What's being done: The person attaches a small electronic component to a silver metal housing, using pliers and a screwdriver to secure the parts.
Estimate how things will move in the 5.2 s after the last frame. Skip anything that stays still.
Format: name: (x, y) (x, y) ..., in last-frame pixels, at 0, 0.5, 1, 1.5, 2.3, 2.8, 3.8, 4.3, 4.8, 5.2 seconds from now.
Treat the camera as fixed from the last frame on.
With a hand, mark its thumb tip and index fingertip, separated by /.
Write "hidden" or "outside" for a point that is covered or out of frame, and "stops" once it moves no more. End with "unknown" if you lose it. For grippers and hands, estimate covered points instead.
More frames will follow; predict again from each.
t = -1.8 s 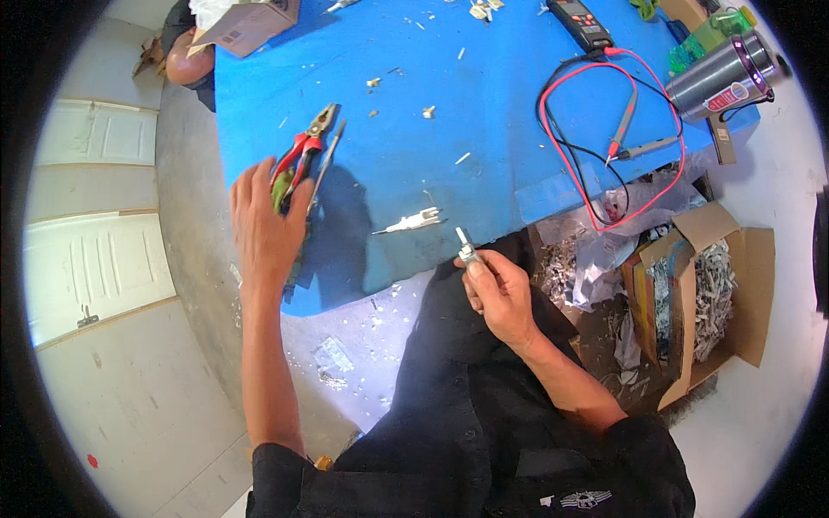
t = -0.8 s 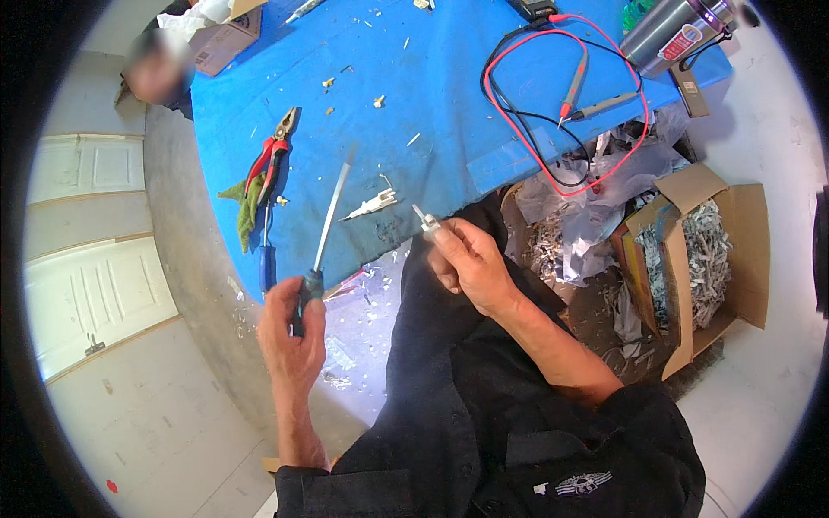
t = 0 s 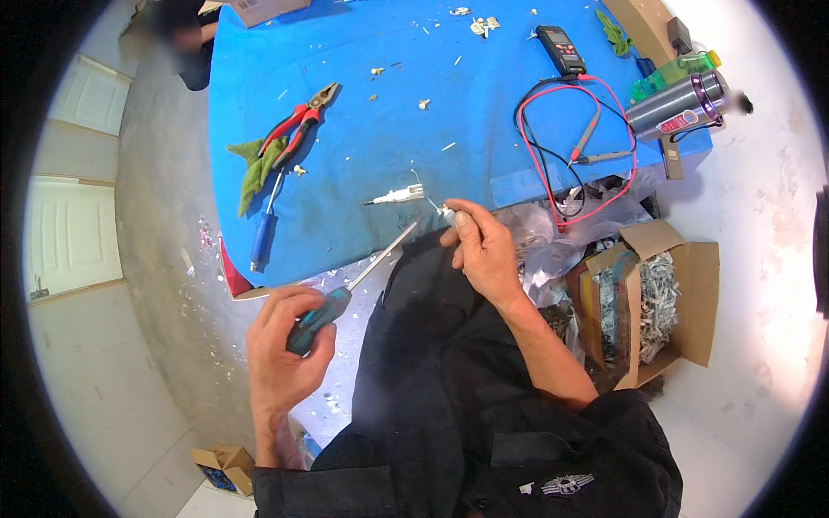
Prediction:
red and black pliers: (301, 119) (301, 119) (301, 119) (301, 119) (301, 119) (301, 119) (301, 119) (305, 118) (292, 98) (447, 195)
teal-handled screwdriver: (339, 298) (344, 284) (349, 261) (362, 245) (390, 194) (421, 186) (472, 174) (481, 164) (469, 166) (462, 170)
left hand: (323, 326)/(317, 303) (317, 318)/(305, 296) (316, 273)/(296, 268) (340, 234)/(316, 237) (410, 163)/(373, 173) (506, 173)/(435, 172) (279, 229)/(255, 225) (300, 154)/(287, 144) (275, 125)/(278, 124) (391, 290)/(351, 228)
right hand: (458, 218)/(447, 207) (457, 215)/(444, 207) (454, 212)/(442, 203) (454, 212)/(442, 203) (463, 216)/(462, 203) (381, 204)/(384, 161) (400, 157)/(413, 154) (406, 146)/(422, 144) (393, 149)/(412, 147) (420, 157)/(422, 141)

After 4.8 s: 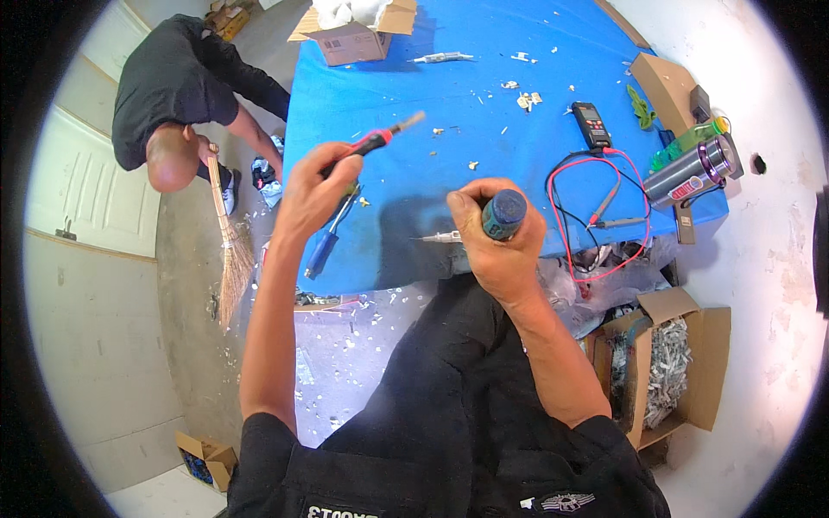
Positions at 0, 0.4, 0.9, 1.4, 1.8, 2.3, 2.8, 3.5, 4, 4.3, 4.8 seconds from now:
red and black pliers: (370, 142) (483, 223) (451, 228) (439, 226) (290, 124) (360, 157) (359, 245) (386, 243) (379, 248) stops
teal-handled screwdriver: (501, 216) (496, 218) (489, 220) (482, 222) (494, 215) (495, 218) (600, 234) (553, 283) (520, 332) (517, 347) (511, 356)
silver metal housing with white insert: hidden hidden hidden hidden hidden hidden (518, 253) (507, 274) (487, 322) (487, 332) (491, 345)
left hand: (354, 161)/(355, 160) (440, 282)/(424, 237) (414, 286)/(417, 199) (388, 269)/(391, 201) (305, 178)/(273, 86) (308, 207)/(306, 134) (357, 272)/(347, 249) (396, 267)/(376, 239) (470, 326)/(465, 314) (463, 329)/(463, 322) (471, 344)/(469, 341)
right hand: (449, 197)/(462, 197) (467, 205)/(470, 193) (436, 223)/(443, 204) (438, 215)/(448, 207) (444, 206)/(457, 208) (448, 208)/(458, 210) (561, 228)/(567, 226) (509, 288)/(514, 266) (490, 334)/(494, 314) (490, 343)/(499, 325) (489, 357)/(493, 335)

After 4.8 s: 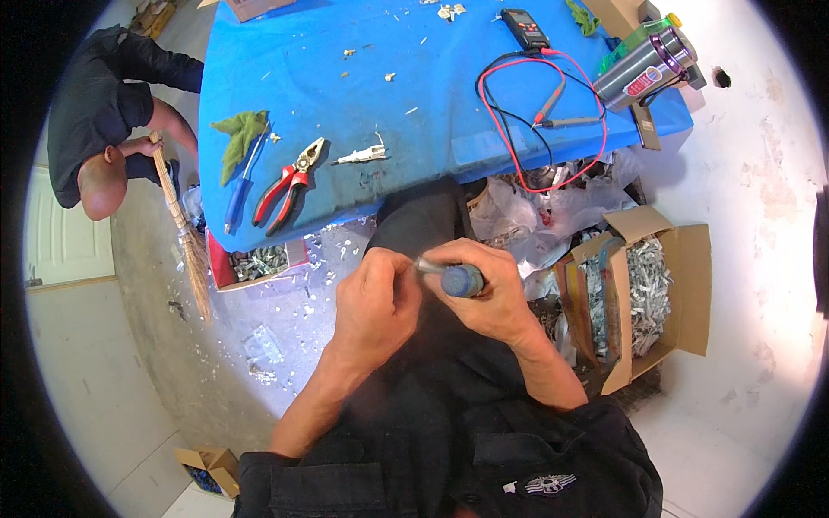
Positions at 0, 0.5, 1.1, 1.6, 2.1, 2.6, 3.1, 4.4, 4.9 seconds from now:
teal-handled screwdriver: (461, 281) (468, 288) (455, 296) (476, 294) (473, 293) (485, 304) (462, 287) (472, 281) (474, 267)
silver metal housing with white insert: (429, 267) (433, 276) (432, 285) (438, 281) (437, 279) (449, 284) (423, 284) (421, 299) (428, 300)
left hand: (410, 273)/(405, 268) (412, 278)/(405, 272) (420, 296)/(418, 290) (418, 285)/(412, 277) (420, 286)/(417, 282) (345, 261)/(342, 267) (353, 305)/(343, 272) (408, 302)/(408, 299) (410, 289)/(417, 295)
right hand: (434, 287)/(432, 257) (440, 294)/(439, 266) (442, 301)/(436, 277) (438, 297)/(440, 274) (439, 295)/(440, 271) (447, 298)/(452, 274) (430, 296)/(431, 271) (437, 302)/(427, 294) (442, 295)/(434, 296)

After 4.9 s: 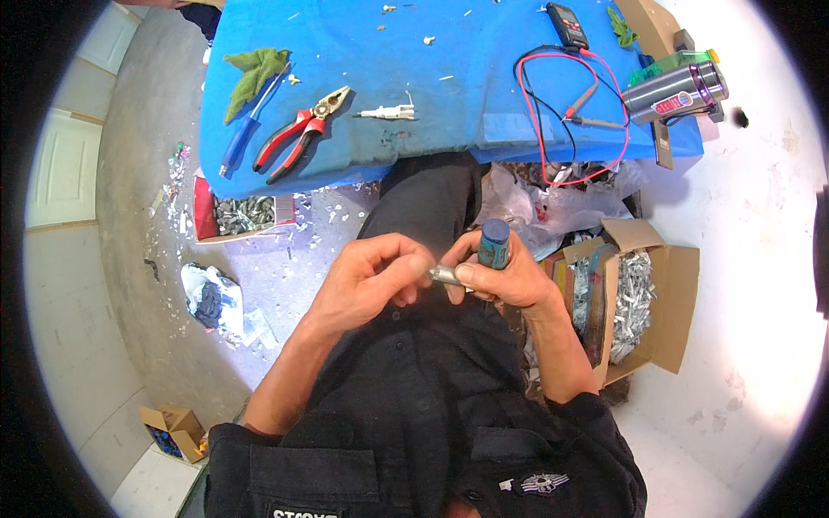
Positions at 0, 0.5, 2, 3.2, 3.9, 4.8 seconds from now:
teal-handled screwdriver: (494, 247) (491, 244) (435, 279) (478, 253) (478, 248) (520, 229)
silver metal housing with white insert: (446, 275) (442, 262) (394, 284) hidden hidden hidden
long silver metal housing with white wire: hidden hidden hidden outside outside (468, 96)
left hand: (424, 261)/(428, 268) (422, 260)/(423, 257) (373, 280)/(375, 279) (323, 227)/(321, 218) outside (443, 116)/(445, 105)
right hand: (457, 272)/(445, 272) (453, 260)/(445, 258) (412, 296)/(415, 266) (476, 260)/(477, 242) (469, 251)/(477, 242) (498, 232)/(509, 218)

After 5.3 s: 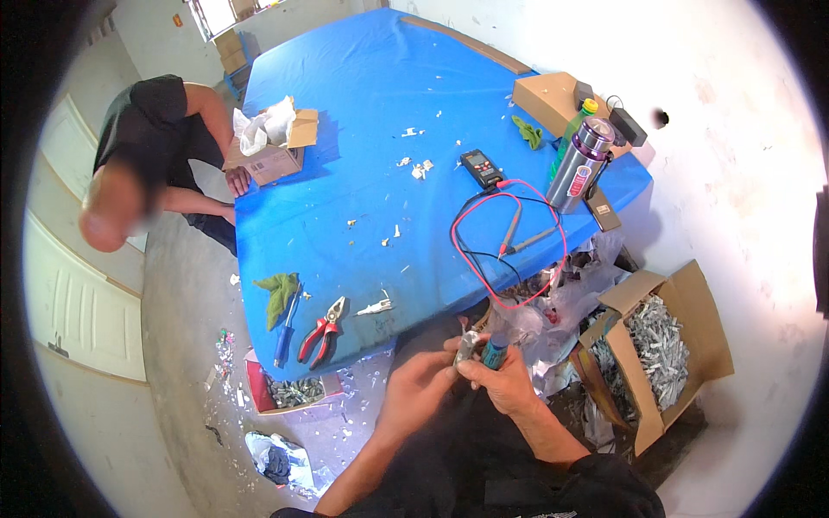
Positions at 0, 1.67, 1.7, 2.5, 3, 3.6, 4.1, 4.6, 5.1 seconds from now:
teal-handled screwdriver: (494, 354) (391, 403) (390, 394) (389, 414) (377, 409) (374, 393) (370, 386) (367, 381) (362, 369)
long silver metal housing with white wire: (466, 348) (460, 348) (459, 351) (445, 331) (435, 325) (424, 317) (425, 320) (419, 314) (418, 312)
left hand: (450, 369)/(452, 357) (382, 400)/(394, 392) (404, 409)/(410, 401) (397, 425)/(388, 397) (379, 423)/(373, 397) (372, 409)/(370, 383) (365, 405)/(364, 378) (364, 396)/(363, 370) (354, 392)/(357, 363)
right hand: (462, 361)/(459, 343) (469, 343)/(444, 340) (467, 343)/(442, 341) (446, 346)/(444, 332) (439, 339)/(445, 326) (428, 329)/(439, 329) stops

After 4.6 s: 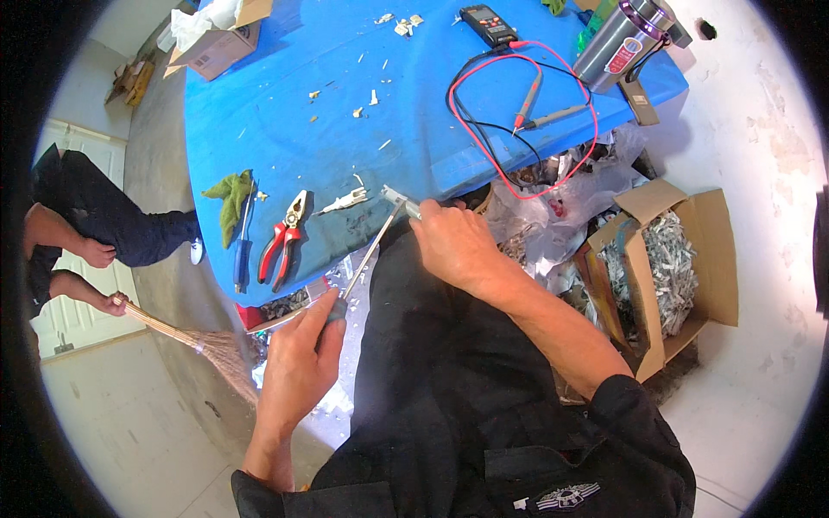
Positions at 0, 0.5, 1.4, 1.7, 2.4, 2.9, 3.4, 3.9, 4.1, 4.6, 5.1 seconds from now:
teal-handled screwdriver: (339, 306) (332, 289) (322, 278) (314, 280) (317, 282) (273, 288) (321, 291) (312, 286) (314, 278) (314, 276) (322, 281)
long silver metal housing with white wire: (407, 205) (406, 202) (403, 205) (406, 208) (409, 211) (448, 207) (411, 208) stops
left hand: (338, 327)/(333, 291) (326, 320)/(325, 284) (318, 308)/(318, 273) (312, 301)/(311, 269) (320, 310)/(313, 279) (276, 309)/(272, 277) (319, 311)/(316, 279) (312, 307)/(307, 274) (312, 307)/(310, 268) (316, 305)/(312, 267) (323, 310)/(317, 278)
right hand: (415, 226)/(432, 225) (417, 225)/(434, 224) (428, 226)/(433, 218) (419, 227)/(435, 221) (415, 229)/(433, 226) (441, 227)/(457, 228) (416, 221)/(425, 228) (413, 223)/(425, 229) (414, 223)/(428, 228) stops

